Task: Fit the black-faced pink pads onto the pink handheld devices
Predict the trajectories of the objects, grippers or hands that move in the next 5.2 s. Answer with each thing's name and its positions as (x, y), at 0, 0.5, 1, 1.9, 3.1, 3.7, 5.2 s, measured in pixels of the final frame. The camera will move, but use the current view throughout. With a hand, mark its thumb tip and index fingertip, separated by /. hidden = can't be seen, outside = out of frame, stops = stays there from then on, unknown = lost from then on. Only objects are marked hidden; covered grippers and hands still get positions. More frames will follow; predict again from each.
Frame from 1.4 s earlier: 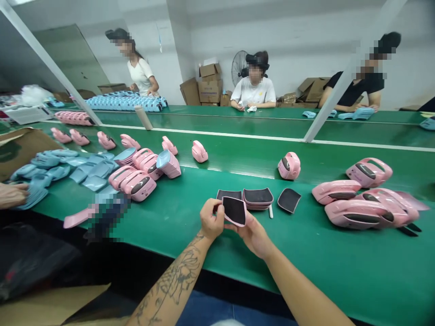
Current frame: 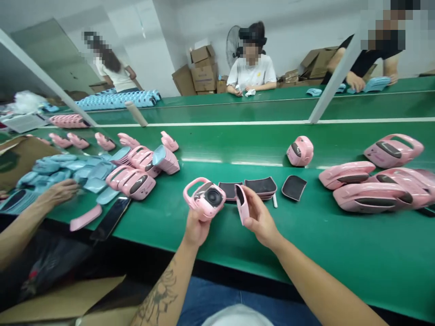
pink handheld device with handle: (205, 198) (224, 216) (226, 218) (229, 221) (226, 220) (222, 219) (225, 232)
black-faced pink pad: (242, 205) (236, 224) (235, 227) (238, 231) (233, 231) (224, 227) (222, 247)
left hand: (203, 204)/(206, 187) (227, 236)/(219, 202) (233, 241)/(223, 201) (233, 240)/(223, 205) (226, 233)/(220, 208) (208, 222)/(220, 208) (201, 225)/(218, 221)
right hand: (244, 219)/(239, 188) (229, 240)/(239, 203) (227, 244)/(239, 205) (229, 252)/(238, 207) (224, 247)/(231, 216) (229, 228)/(224, 228) (229, 250)/(235, 220)

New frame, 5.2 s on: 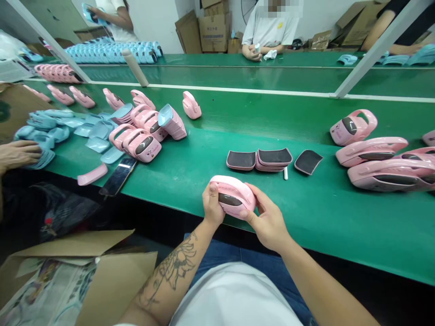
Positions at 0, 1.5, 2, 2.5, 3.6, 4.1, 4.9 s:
pink handheld device with handle: (232, 197) (250, 205) (282, 216) (280, 216) (303, 115) (352, 102) (352, 102)
black-faced pink pad: (230, 208) (250, 217) hidden hidden (296, 121) (342, 108) (342, 108)
left hand: (211, 186)/(226, 186) (248, 232)/(244, 188) (261, 228)/(263, 198) (267, 235)/(267, 198) (227, 158)/(227, 156) (226, 154)/(225, 154) (240, 166)/(242, 168)
right hand: (239, 210)/(244, 186) (266, 218)/(264, 192) (290, 232)/(290, 203) (282, 233)/(285, 205) (305, 120)/(318, 115) (263, 169)/(257, 166) (253, 174)/(250, 165)

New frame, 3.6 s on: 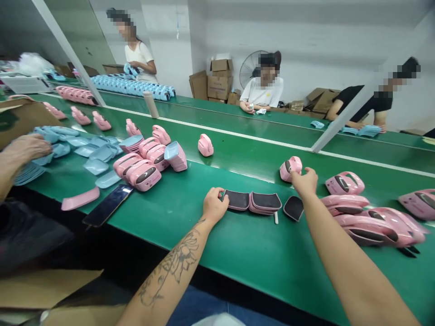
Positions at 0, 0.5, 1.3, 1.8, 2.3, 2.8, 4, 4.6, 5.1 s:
pink handheld device with handle: (291, 168) (324, 181) stops
pink handheld device with handle: (205, 145) (205, 145) (205, 145) (205, 145) (205, 145) (205, 145) (205, 145) (205, 145) (223, 149)
black-faced pink pad: (285, 172) (318, 183) stops
black-faced pink pad: (237, 199) (239, 197) (239, 199) (241, 199) (242, 199) (250, 209) (252, 209) (265, 206) (261, 213)
left hand: (225, 196)/(226, 193) (225, 192)/(224, 191) (238, 206)/(239, 207) (237, 208)/(238, 210) (237, 208)/(237, 208) (243, 221)/(245, 219) (244, 220)/(245, 214) (242, 222)/(242, 210) (231, 160)/(215, 144)
right hand: (292, 170)/(303, 167) (259, 213)/(253, 209) (249, 215)/(246, 205) (249, 215)/(247, 204) (250, 215)/(249, 202) (262, 209)/(243, 205) (265, 211)/(246, 202) (284, 202)/(260, 198) (276, 206)/(253, 202)

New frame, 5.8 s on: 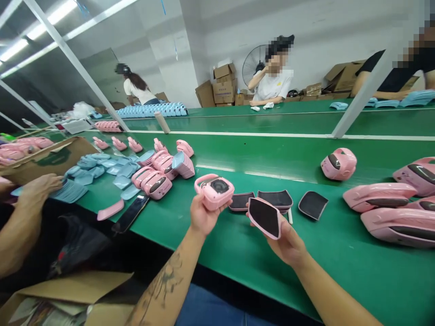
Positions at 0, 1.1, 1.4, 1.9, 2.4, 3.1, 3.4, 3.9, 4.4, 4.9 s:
pink handheld device with handle: (215, 191) (225, 233) (225, 233) (226, 233) (226, 233) (234, 234) (236, 232) (236, 234) (235, 250) (233, 248)
black-faced pink pad: (264, 217) (243, 234) (243, 233) (242, 234) (243, 234) (249, 233) (249, 232) (248, 232) (254, 249) (252, 247)
left hand: (207, 189)/(216, 179) (236, 247)/(224, 213) (237, 247)/(225, 213) (239, 247)/(225, 213) (242, 250)/(227, 212) (252, 246)/(234, 211) (253, 246)/(235, 209) (246, 235)/(233, 212) (249, 239)/(252, 223) (252, 234)/(253, 219)
right hand: (281, 217)/(258, 200) (237, 253)/(243, 209) (236, 254)/(241, 210) (235, 258)/(241, 210) (238, 253)/(241, 211) (244, 255)/(246, 210) (244, 255)/(246, 209) (244, 254)/(245, 208) (254, 264)/(245, 230) (254, 259)/(249, 232)

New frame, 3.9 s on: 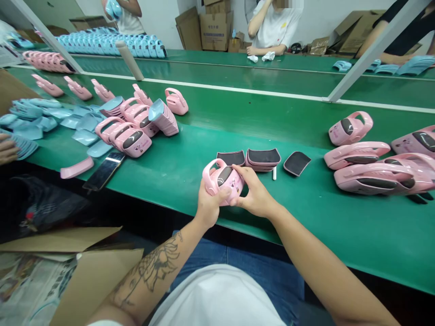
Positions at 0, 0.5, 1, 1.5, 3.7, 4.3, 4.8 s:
pink handheld device with handle: (223, 180) (233, 191) (232, 189) (234, 190) (223, 200) (229, 204) (232, 206)
black-faced pink pad: (232, 187) (237, 200) (236, 198) (237, 197) (220, 214) hidden hidden
left hand: (231, 188)/(219, 168) (233, 191)/(237, 179) (237, 187)/(239, 175) (231, 184)/(241, 179) unknown
right hand: (227, 205)/(231, 165) (237, 212)/(230, 184) (236, 209)/(234, 185) (244, 209)/(237, 183) (224, 219)/(235, 192) (231, 220)/(239, 192) (236, 220)/(244, 194)

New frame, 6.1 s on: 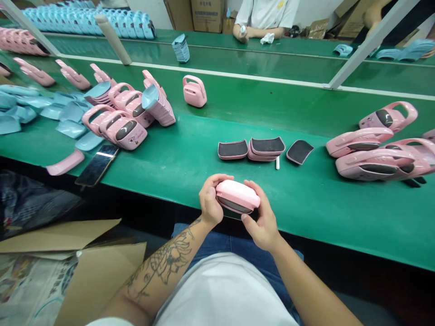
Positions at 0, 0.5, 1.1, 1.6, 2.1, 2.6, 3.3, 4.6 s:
pink handheld device with handle: (237, 197) (237, 196) (237, 195) (238, 196) (238, 195) (238, 195) (238, 194) (336, 89)
left hand: (212, 185)/(227, 178) (211, 185)/(225, 178) (210, 181)/(227, 179) (211, 181)/(226, 180) (210, 181)/(227, 179) (210, 180)/(227, 179) (214, 179)/(228, 178) (230, 158)/(236, 155)
right hand: (243, 212)/(250, 184) (243, 212)/(249, 184) (237, 212)/(248, 185) (238, 210)/(247, 184) (237, 210)/(247, 184) (238, 209)/(247, 184) (237, 213)/(245, 188) (258, 150)/(235, 151)

